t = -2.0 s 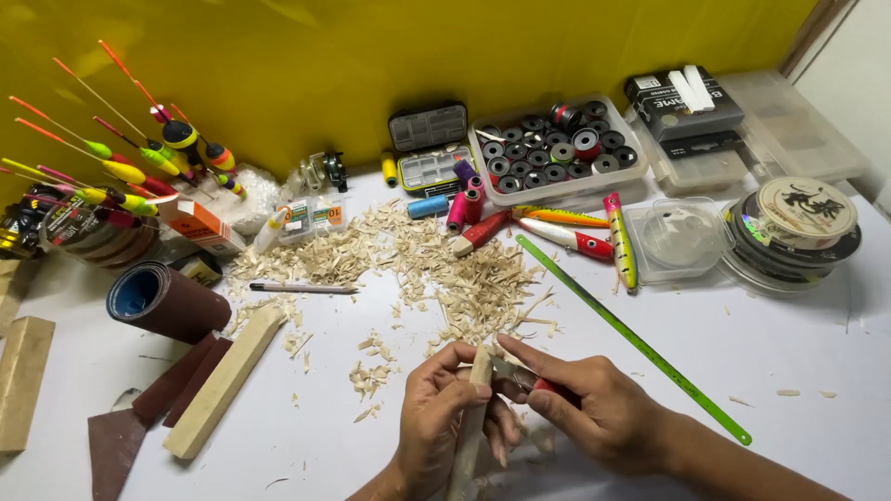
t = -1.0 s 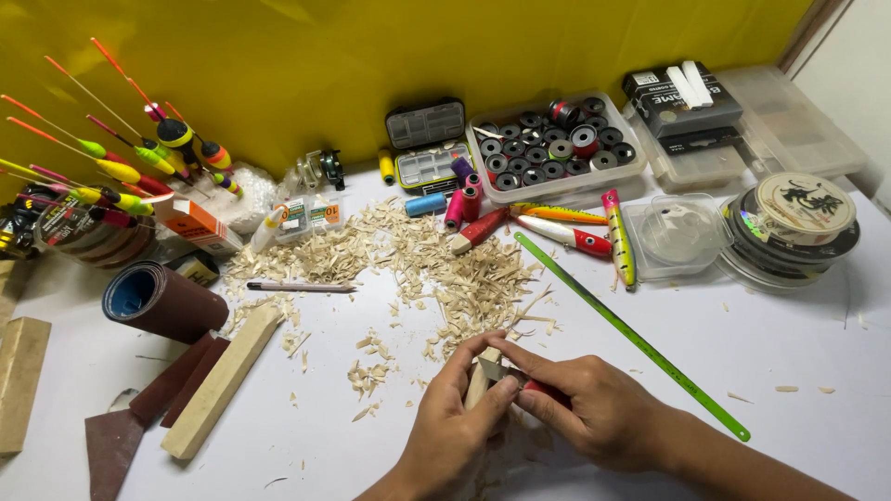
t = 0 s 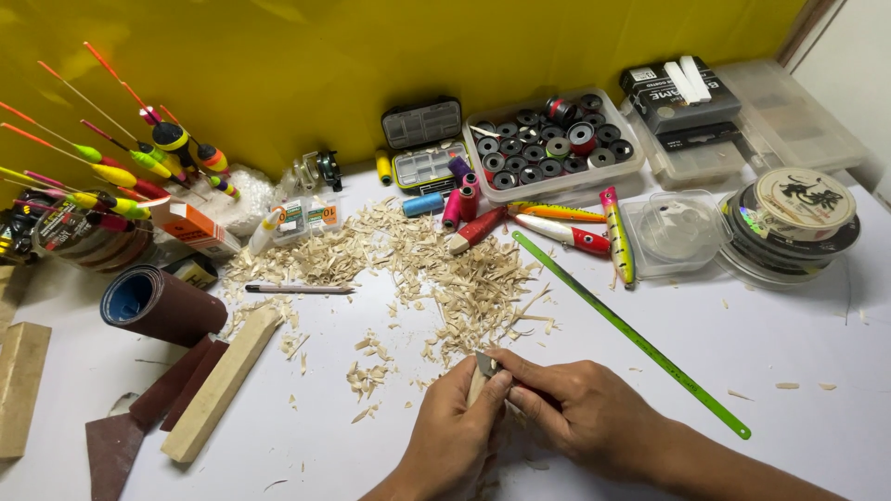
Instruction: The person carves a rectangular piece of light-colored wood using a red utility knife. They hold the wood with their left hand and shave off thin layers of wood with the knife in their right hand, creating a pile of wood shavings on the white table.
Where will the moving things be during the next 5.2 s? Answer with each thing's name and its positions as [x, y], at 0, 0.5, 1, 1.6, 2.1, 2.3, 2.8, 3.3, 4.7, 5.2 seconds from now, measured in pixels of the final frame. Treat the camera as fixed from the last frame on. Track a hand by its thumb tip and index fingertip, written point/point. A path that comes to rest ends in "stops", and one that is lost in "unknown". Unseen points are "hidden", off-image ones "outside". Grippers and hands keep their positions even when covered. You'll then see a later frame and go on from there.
left hand: [506, 376]/[506, 392] [523, 396]/[503, 365] [517, 382]/[499, 385] [507, 374]/[491, 389] [519, 378]/[502, 387] [524, 390]/[496, 400] [531, 401]/[496, 403] [525, 392]/[520, 410] [507, 372]/[498, 385] [503, 371]/[489, 395]
right hand: [518, 397]/[490, 348] [525, 406]/[495, 335] [518, 404]/[498, 339] [510, 401]/[496, 338] [519, 408]/[493, 345] [517, 410]/[494, 345] [525, 416]/[493, 350] [518, 409]/[493, 347] [516, 394]/[501, 335] [515, 396]/[497, 343]

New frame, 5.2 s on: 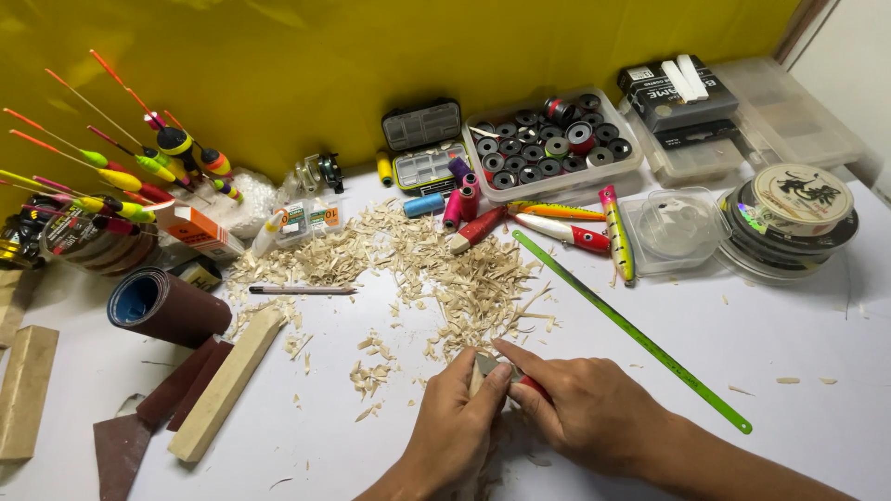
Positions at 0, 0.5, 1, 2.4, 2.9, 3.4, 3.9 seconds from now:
left hand: [504, 369]/[490, 392] [505, 369]/[494, 389] [504, 367]/[495, 388] [503, 360]/[477, 395] [504, 364]/[475, 397] [519, 373]/[501, 385] [512, 376]/[505, 380]

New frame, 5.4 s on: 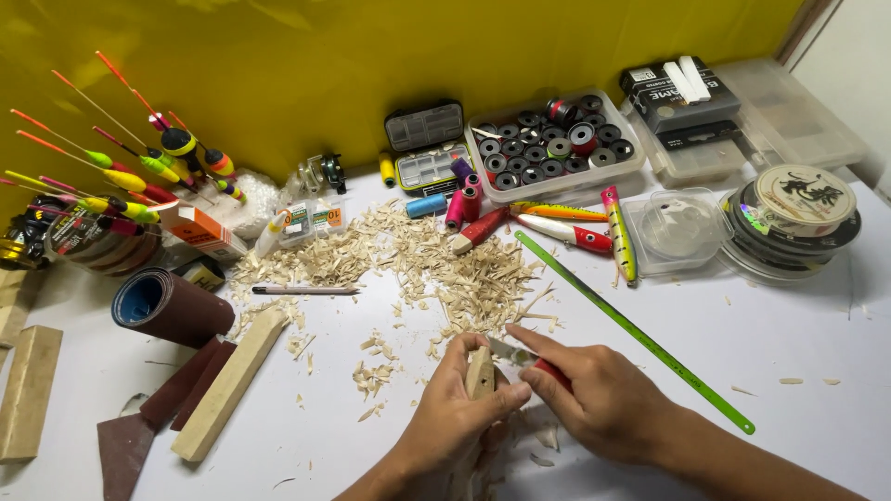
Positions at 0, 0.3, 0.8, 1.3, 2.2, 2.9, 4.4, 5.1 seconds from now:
partly carved light wood stick: [479, 392] [480, 394] [505, 407] [508, 412] [491, 393] [488, 393] stops
left hand: [525, 384]/[495, 357] [527, 391]/[486, 362] [525, 396]/[532, 409] [529, 416]/[507, 369] [513, 378]/[519, 358] [508, 376]/[500, 395] [506, 365]/[502, 381] [508, 372]/[495, 397]
right hand: [530, 375]/[508, 326] [527, 372]/[518, 332] [518, 375]/[539, 386] [512, 382]/[508, 382] [526, 390]/[501, 339] [525, 391]/[503, 348] [524, 379]/[503, 350] [525, 388]/[503, 356]

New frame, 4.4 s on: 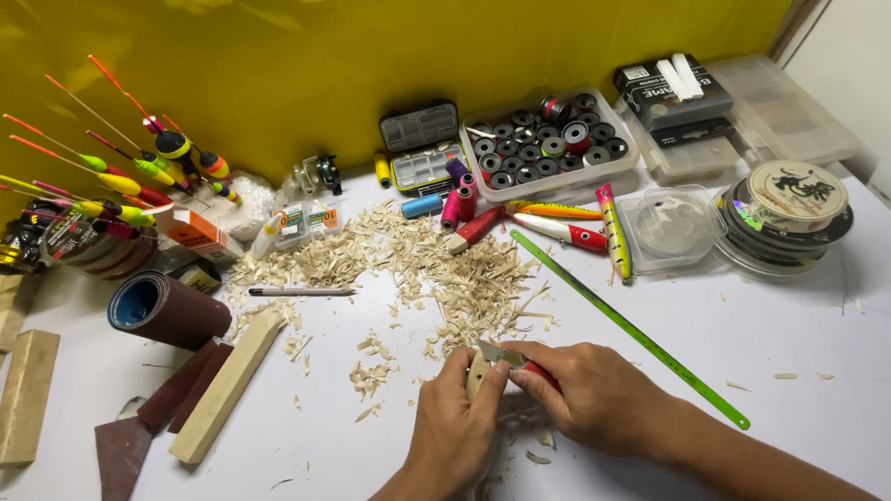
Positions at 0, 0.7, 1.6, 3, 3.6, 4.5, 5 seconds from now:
left hand: [501, 364]/[498, 380] [503, 370]/[490, 396] [512, 383]/[502, 390] [508, 376]/[491, 395] [509, 369]/[507, 393] [503, 383]/[490, 401] [501, 374]/[485, 399]
right hand: [519, 377]/[498, 349] [520, 386]/[498, 354] [525, 393]/[496, 366] stops

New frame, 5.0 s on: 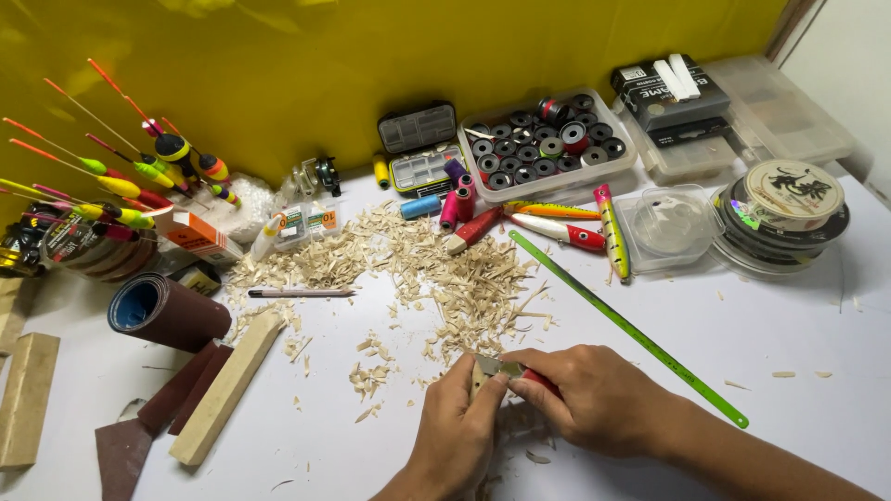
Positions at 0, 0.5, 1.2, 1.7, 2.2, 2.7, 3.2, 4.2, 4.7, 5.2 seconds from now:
partly carved light wood stick: [477, 387] [477, 391] [478, 392] [474, 387] [476, 390] [479, 396] [478, 397] [476, 389] [442, 418] [422, 415]
red utility knife: [533, 377] [536, 385] [531, 385] [530, 377] [532, 384] [532, 387] [531, 393] [530, 381] [538, 390] [511, 488]
left hand: [501, 374]/[485, 400] [512, 385]/[505, 388] [513, 375]/[514, 382] [509, 368]/[511, 393] [509, 372]/[502, 397] [512, 376]/[489, 403] [517, 372]/[491, 404] [509, 362]/[507, 393] [436, 325]/[460, 341] [364, 309]/[390, 317]
right hand: [520, 387]/[499, 369] [522, 396]/[495, 376] [520, 396]/[495, 379] [518, 386]/[504, 385] [520, 393]/[507, 391] [523, 401]/[503, 388] [522, 405]/[528, 409] [520, 391]/[508, 382] [499, 406]/[488, 383] outside/[456, 462]

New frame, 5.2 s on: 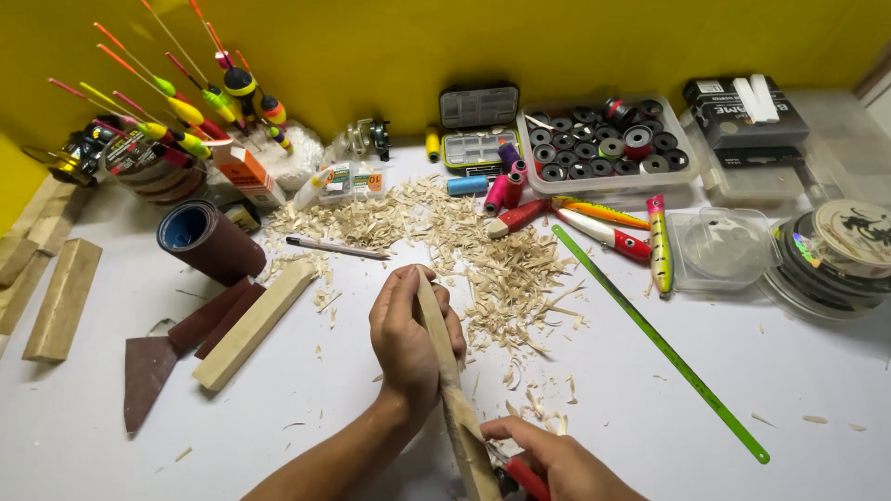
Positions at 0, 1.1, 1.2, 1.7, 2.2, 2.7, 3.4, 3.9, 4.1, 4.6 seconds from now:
partly carved light wood stick: [451, 385] [494, 343] [499, 349] [523, 343] stops
red utility knife: [523, 475] [575, 377] [599, 360] [568, 366] [560, 374] [557, 383] [556, 382] [553, 391] [555, 389] [560, 378]
left hand: [411, 272]/[434, 285] [506, 330]/[508, 293] [524, 349]/[498, 277] [539, 411]/[518, 307] [523, 401]/[513, 313] stops
right hand: outside/[470, 440] [555, 395]/[564, 376] [572, 364]/[584, 363] [561, 370]/[583, 398] [555, 379]/[576, 405] [551, 389]/[573, 410] [551, 392]/[565, 404] [546, 401]/[564, 416] [551, 397]/[571, 418] [553, 389]/[570, 401]

